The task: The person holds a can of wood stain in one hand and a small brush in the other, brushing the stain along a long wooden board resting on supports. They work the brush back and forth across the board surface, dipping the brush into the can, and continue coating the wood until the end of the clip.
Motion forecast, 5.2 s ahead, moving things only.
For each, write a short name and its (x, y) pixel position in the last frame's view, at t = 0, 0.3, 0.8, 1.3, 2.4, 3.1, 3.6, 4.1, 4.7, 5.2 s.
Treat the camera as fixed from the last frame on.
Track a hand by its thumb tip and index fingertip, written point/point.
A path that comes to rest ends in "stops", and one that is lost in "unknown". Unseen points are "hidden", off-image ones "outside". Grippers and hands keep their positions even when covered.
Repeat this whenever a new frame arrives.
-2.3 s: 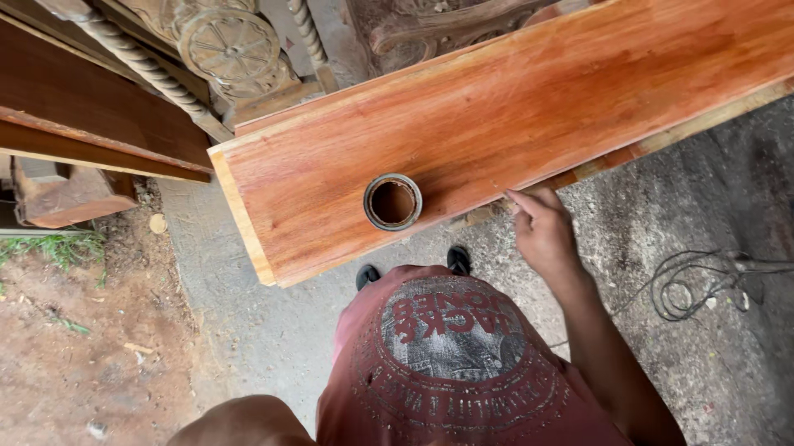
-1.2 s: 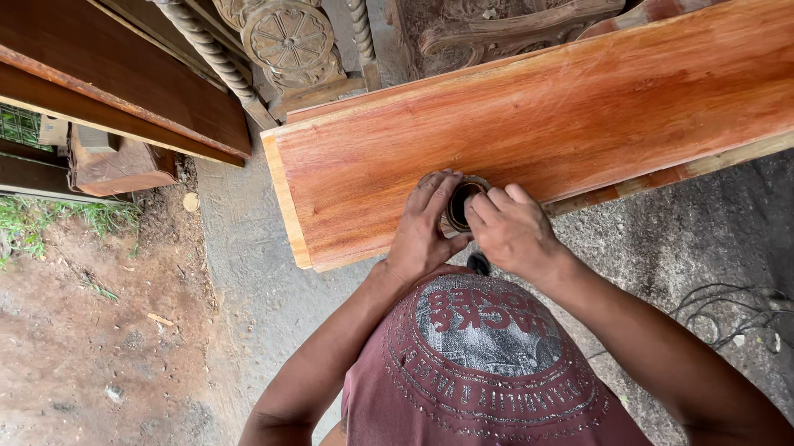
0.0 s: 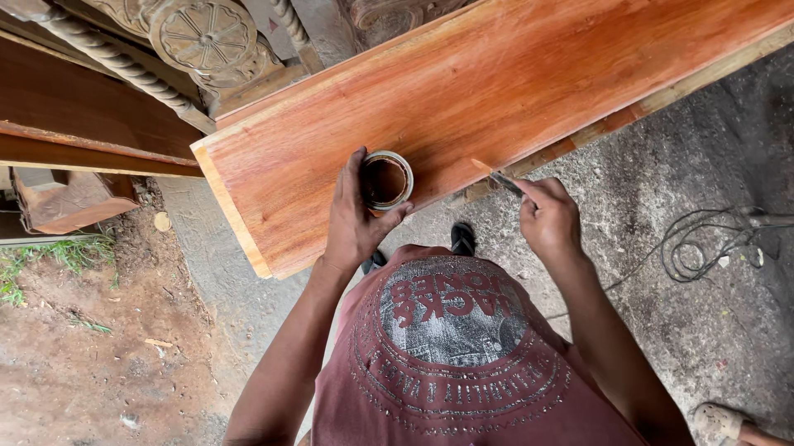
small open can of wood stain: (385, 181) (386, 182) (384, 183) (385, 181) (384, 181) (384, 181) (386, 181) (354, 210) (344, 220) (338, 212)
small knife-like stain applicator (brush): (501, 180) (492, 179) (464, 200) (499, 169) (540, 144) (510, 176) (565, 132) (419, 199) (393, 202) (373, 203)
left hand: (410, 206)/(360, 150) (411, 207)/(363, 151) (409, 207)/(362, 152) (409, 205)/(362, 150) (408, 206)/(362, 151) (410, 207)/(362, 151) (408, 209)/(360, 150) (363, 240)/(320, 189) (341, 259)/(305, 197) (342, 249)/(299, 191)
right hand: (527, 198)/(520, 181) (509, 205)/(503, 186) (490, 219)/(485, 197) (502, 206)/(496, 185) (539, 177)/(536, 157) (531, 196)/(526, 178) (555, 161)/(553, 142) (454, 209)/(443, 193) (353, 236)/(350, 229) (398, 201)/(402, 194)

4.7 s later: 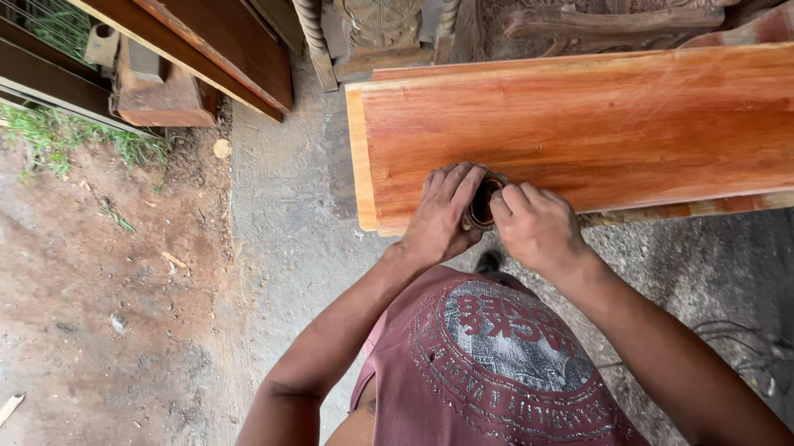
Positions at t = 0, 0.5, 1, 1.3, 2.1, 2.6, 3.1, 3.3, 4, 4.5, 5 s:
small open can of wood stain: (485, 201) (487, 193) (499, 188) (490, 179) (401, 154) (407, 157) (418, 164) stops
small knife-like stain applicator (brush): (552, 200) (530, 195) (539, 213) (529, 213) (514, 208) (510, 206) (486, 215) (501, 203) (512, 209) (526, 212) (529, 211)
left hand: (475, 234)/(482, 167) (481, 225)/(477, 159) (494, 217)/(484, 154) (483, 208)/(478, 143) (412, 185)/(389, 119) (419, 190)/(398, 124) (428, 196)/(409, 129) stops
right hand: (503, 217)/(505, 210) (556, 201)/(563, 196) (567, 219)/(572, 215) (552, 219)/(556, 215) (526, 237)/(524, 216) (520, 240)/(519, 218) (503, 243)/(502, 223) (506, 232)/(506, 217) (530, 233)/(521, 215) (530, 247)/(531, 224) (525, 239)/(530, 222)

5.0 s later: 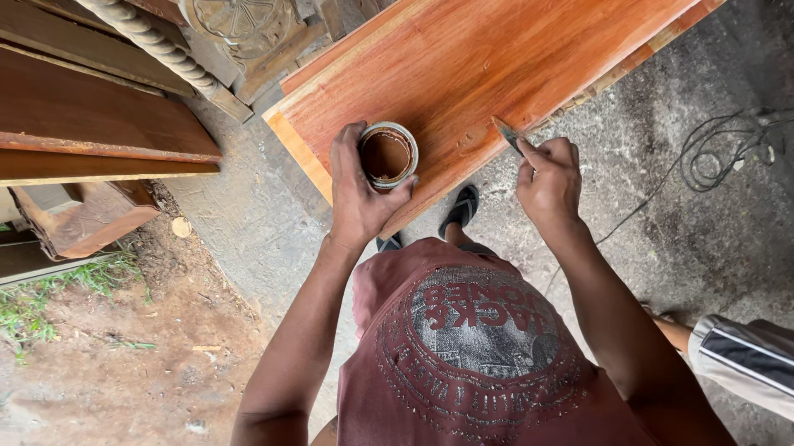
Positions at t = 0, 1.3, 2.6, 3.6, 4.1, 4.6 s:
small open can of wood stain: (386, 155) (384, 159) (387, 156) (385, 156) (365, 59) (414, 71)
small knife-like stain applicator (brush): (510, 135) (496, 145) (528, 116) (494, 145) (484, 154) (450, 162)
left hand: (411, 181)/(360, 124) (410, 186)/(358, 129) (412, 182)/(362, 126) (408, 185)/(356, 127) (390, 100)/(322, 10) (436, 96)/(396, 39)
right hand: (520, 164)/(517, 146) (500, 181)/(486, 158) (526, 151)/(514, 127) (512, 159)/(493, 140) (506, 173)/(494, 155) (476, 172)/(460, 162)

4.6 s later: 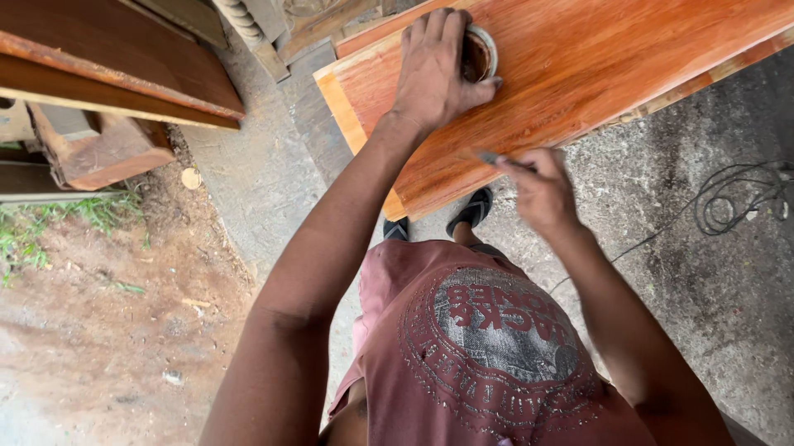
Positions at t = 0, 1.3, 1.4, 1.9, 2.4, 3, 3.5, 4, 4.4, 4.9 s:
small knife-like stain applicator (brush): (488, 157) (491, 177) (452, 191) (449, 190) (438, 188) (431, 188) (435, 182) (448, 193) (447, 186) (418, 192)
left hand: (492, 86)/(464, 19) (505, 89)/(472, 20) (507, 90)/(474, 21) (506, 90)/(475, 9) (506, 88)/(476, 8) (502, 87)/(475, 7) (499, 86)/(472, 19) stops
right hand: (512, 173)/(499, 159) (507, 194)/(492, 168) (485, 208)/(468, 191) (478, 204)/(465, 190) (464, 208)/(446, 194) (458, 205)/(439, 193) (458, 206)/(442, 192) (479, 211)/(465, 196) (471, 208)/(458, 188) (444, 195)/(425, 184)

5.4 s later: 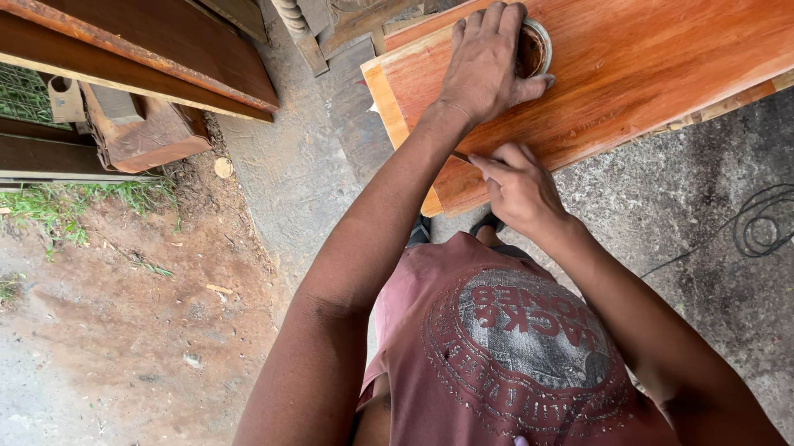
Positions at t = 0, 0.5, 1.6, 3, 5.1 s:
small open can of wood stain: (531, 50) (533, 50) (535, 47) (534, 46) (562, 45)
small knife-like stain applicator (brush): (464, 157) (463, 162) (479, 142) (487, 137) (585, 173)
right hand: (490, 179)/(473, 160) (494, 180)/(479, 160) (498, 165)/(482, 146) (503, 160)/(487, 144) (596, 205)/(594, 183)

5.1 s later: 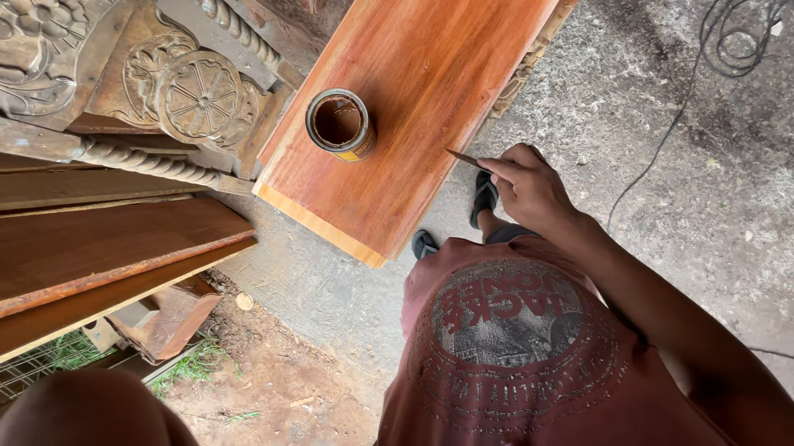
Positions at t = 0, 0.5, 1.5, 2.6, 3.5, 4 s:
small open can of wood stain: (340, 124) (340, 124) (311, 167) (462, 256) (375, 283) (369, 400)
small knife-like stain applicator (brush): (469, 160) (465, 144) (483, 160) (516, 65) (410, 240) (373, 375)
right hand: (496, 177)/(481, 162) (495, 166)/(479, 148) (502, 173)/(491, 161) (545, 68)/(523, 50) (444, 222)/(418, 219) (391, 365)/(365, 369)

